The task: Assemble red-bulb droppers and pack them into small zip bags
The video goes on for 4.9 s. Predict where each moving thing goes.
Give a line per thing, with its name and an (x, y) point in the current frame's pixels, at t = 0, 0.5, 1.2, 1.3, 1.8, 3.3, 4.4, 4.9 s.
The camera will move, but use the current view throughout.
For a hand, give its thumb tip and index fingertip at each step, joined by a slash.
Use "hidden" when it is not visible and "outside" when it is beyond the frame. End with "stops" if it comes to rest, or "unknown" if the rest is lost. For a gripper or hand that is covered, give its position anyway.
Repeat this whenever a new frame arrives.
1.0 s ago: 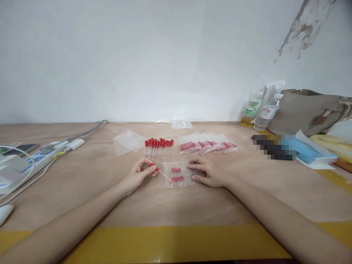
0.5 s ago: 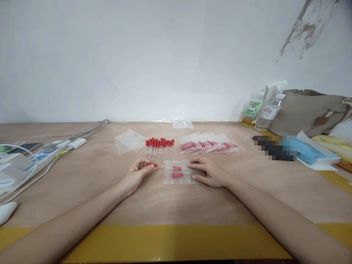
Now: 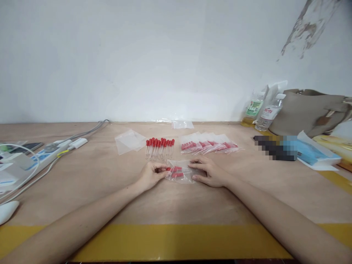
red-bulb dropper: hidden hidden hidden (171, 144) (159, 137) (171, 163) (178, 167) hidden
left hand: (171, 172)/(171, 169) (174, 171)/(171, 161) (175, 143)/(171, 140) (177, 142)/(173, 141) (160, 132)/(159, 131) (166, 161)/(163, 160) (169, 166)/(168, 164) (170, 171)/(176, 167)

